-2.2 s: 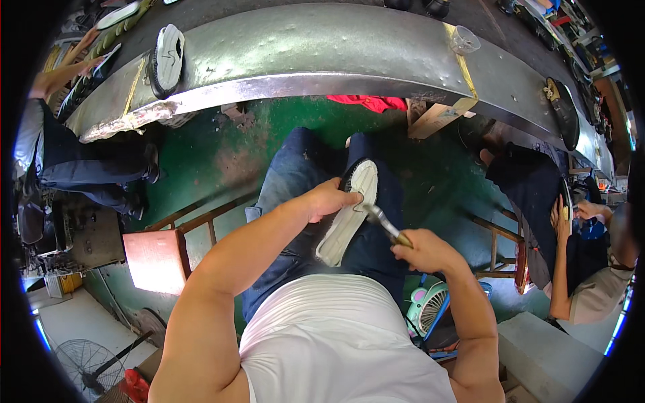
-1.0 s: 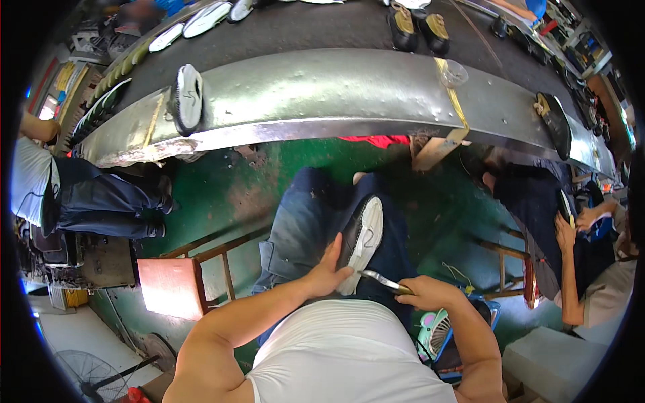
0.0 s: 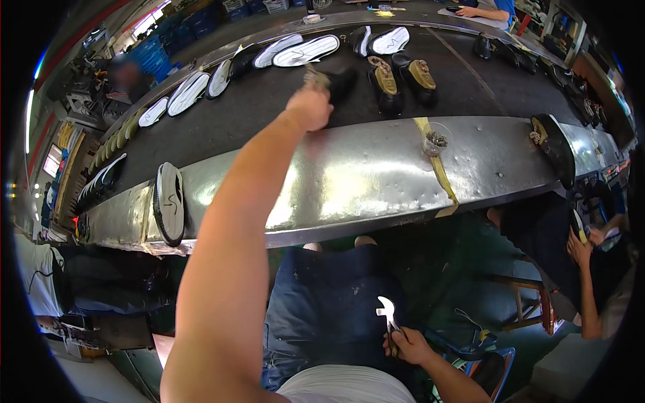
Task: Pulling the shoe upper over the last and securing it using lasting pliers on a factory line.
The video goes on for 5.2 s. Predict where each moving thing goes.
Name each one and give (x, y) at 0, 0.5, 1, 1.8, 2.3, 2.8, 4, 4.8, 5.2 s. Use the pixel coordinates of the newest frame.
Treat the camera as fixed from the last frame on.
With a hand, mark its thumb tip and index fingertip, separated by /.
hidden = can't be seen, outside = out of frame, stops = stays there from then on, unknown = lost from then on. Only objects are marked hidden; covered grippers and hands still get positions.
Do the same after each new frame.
metal lasting pliers: (390, 319) (393, 317) (388, 317) (364, 329) (357, 304) (362, 303) (335, 325) (343, 292) (380, 304)
black shoe on last, white insole: (331, 87) (341, 168) stops
black shoe on last, white insole: (169, 203) (170, 204) (222, 290) (335, 335) (332, 327) (338, 319) (329, 356) (330, 326) (347, 327)
left hand: (330, 109)/(324, 99) (178, 176)/(164, 181) (204, 250)/(225, 242) (333, 310)/(331, 283) (323, 301)/(329, 273) (344, 285)/(342, 270) (333, 369)/(310, 335) (336, 337)/(317, 299) (330, 316)/(335, 312)
right hand: (394, 333)/(386, 340) (397, 329)/(389, 336) (391, 331)/(387, 335) (363, 355)/(356, 348) (360, 321)/(363, 312) (367, 320)/(358, 318) (334, 346)/(333, 330) (331, 338)/(349, 295) (363, 334)/(374, 316)

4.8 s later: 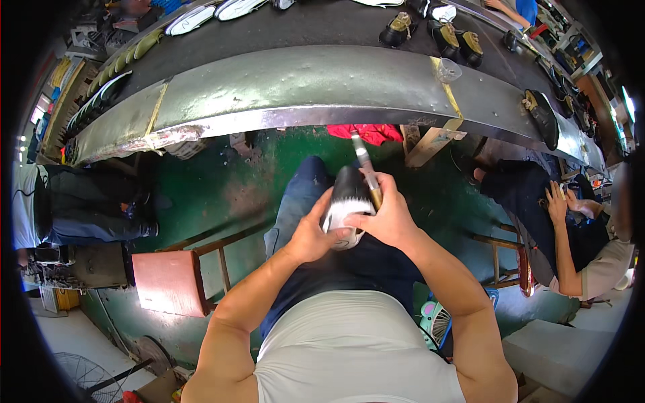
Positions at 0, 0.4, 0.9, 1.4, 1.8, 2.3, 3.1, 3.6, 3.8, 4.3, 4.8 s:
metal lasting pliers: (367, 169) (385, 210) (386, 247) (363, 244) (383, 225) (379, 208) (401, 236) (391, 236) (381, 233) (373, 225) (387, 238)
black shoe on last, white insole: (349, 207) (354, 227) (365, 229) (361, 223) (362, 222) (363, 222) (363, 194) (354, 228) (360, 226) (356, 229) (364, 229)
left hand: (346, 231)/(332, 189) (338, 213)/(341, 213) (350, 255)/(346, 214) (330, 210)/(339, 211) (351, 224)/(353, 202) (352, 228)/(347, 202) (369, 190)/(355, 162) (351, 231)/(347, 214) (352, 218)/(344, 225) (346, 206)/(354, 208) (371, 214)/(363, 205)
right hand: (349, 220)/(371, 175) (367, 239)/(377, 224) (394, 262)/(393, 242) (371, 263)/(374, 254) (388, 242)/(391, 237) (382, 221)/(391, 224) (395, 257)/(394, 250) (398, 258)/(398, 248) (391, 255)/(391, 246) (386, 243)/(393, 242) (397, 253)/(381, 255)

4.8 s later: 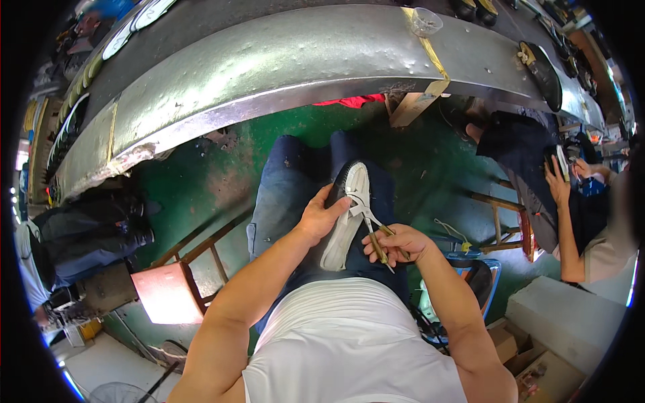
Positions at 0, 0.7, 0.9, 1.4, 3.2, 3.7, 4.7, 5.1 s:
metal lasting pliers: (371, 224) (382, 200) (371, 238) (368, 251) (485, 52) (475, 50) (485, 69) (480, 65)
black shoe on last, white insole: (346, 215) (343, 216) (341, 216) (349, 217) (306, 29) outside outside outside
left hand: (350, 198)/(342, 186) (355, 205)/(340, 190) (355, 204)/(341, 190) (351, 224)/(334, 186) (267, 27)/(314, 24) outside outside outside
right hand: (383, 240)/(366, 242) (386, 215)/(394, 222) (389, 260)/(384, 244) (389, 264)/(390, 259) (482, 70)/(492, 65) (478, 65)/(490, 57) (485, 83)/(496, 74) (480, 78)/(493, 68)

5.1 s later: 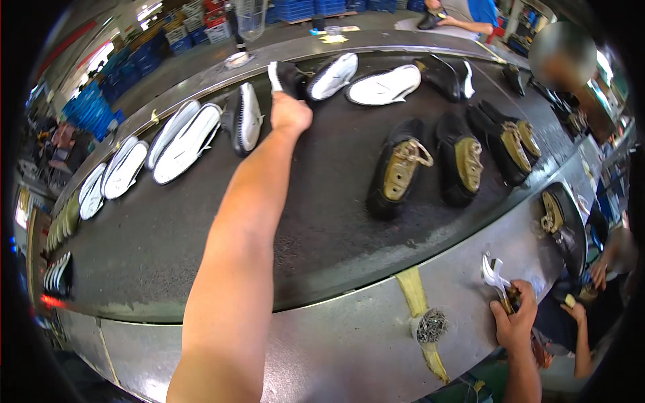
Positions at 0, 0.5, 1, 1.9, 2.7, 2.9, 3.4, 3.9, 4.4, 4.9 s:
metal lasting pliers: (499, 284) (483, 277) (481, 269) outside outside outside outside outside outside outside
black shoe on last, white insole: (288, 81) (261, 152) outside outside outside outside outside outside outside outside
left hand: (302, 103)/(274, 96) (212, 168)/(232, 163) outside outside outside outside outside outside outside outside
right hand: (496, 306)/(514, 287) (483, 300)/(502, 280) (481, 291)/(498, 273) outside outside outside outside outside outside outside

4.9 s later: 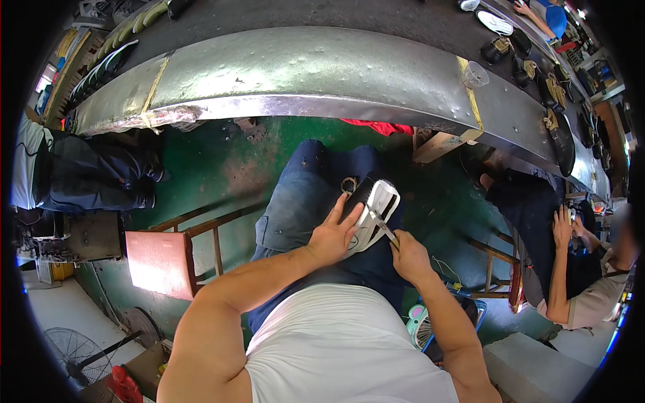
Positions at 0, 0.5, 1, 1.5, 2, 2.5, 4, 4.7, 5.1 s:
metal lasting pliers: (383, 226) (398, 202) (371, 235) (401, 235) (380, 240) (369, 225) (393, 201) (367, 246) (367, 266)
black shoe on last, white insole: (369, 217) (361, 216) (362, 220) (356, 206) (362, 221) (354, 221) (360, 227) stops
left hand: (351, 224)/(353, 202) (354, 231)/(369, 208) (345, 253)/(340, 214) (374, 193)/(367, 167) (348, 222)/(344, 218) (342, 202)/(351, 200) (370, 213)/(363, 204) (367, 211)/(365, 208) (358, 232)/(352, 204)
right hand: (393, 245)/(396, 234) (400, 227)/(405, 226) (378, 247)/(382, 247) (391, 254)/(391, 250) (389, 261)/(390, 240) (376, 248)/(382, 245) (396, 223)/(401, 229) (380, 261)/(382, 250) (388, 277)/(387, 270)

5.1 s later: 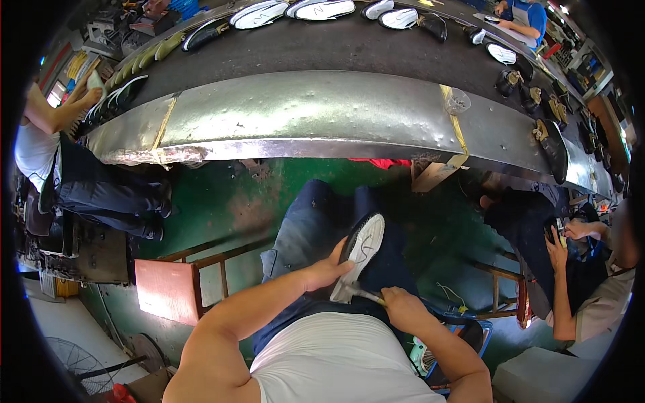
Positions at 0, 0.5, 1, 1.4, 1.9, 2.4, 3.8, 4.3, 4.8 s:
metal lasting pliers: (365, 294) (383, 282) (414, 211) (393, 123) (393, 145) (393, 149) (377, 252) (360, 263) (356, 246)
black shoe on last, white insole: (358, 256) (360, 254) (322, 178) (353, 35) (364, 42) stops
black shoe on last, white insole: (326, 10) (326, 10) (326, 10) (326, 10) (326, 10) (337, 13) (262, 135) (329, 260) (330, 259)
black shoe on last, white insole: (305, 6) (305, 6) (305, 6) (305, 6) (305, 6) (317, 5) (219, 97) stops
left hand: (354, 263)/(349, 237) (351, 286)/(336, 247) (293, 209)/(294, 172) (355, 50)/(352, 36) (317, 20)/(300, 15) (328, 20)/(310, 22) (272, 99)/(272, 85) (331, 243)/(332, 210) (330, 226)/(333, 207)
right hand: (385, 304)/(385, 297) (391, 306)/(394, 303) (415, 235)/(424, 217) (403, 136)/(412, 117) (413, 151)/(414, 131) (406, 153)/(408, 130) (369, 277)/(376, 268) (363, 296)/(358, 284) (360, 269)/(362, 266)

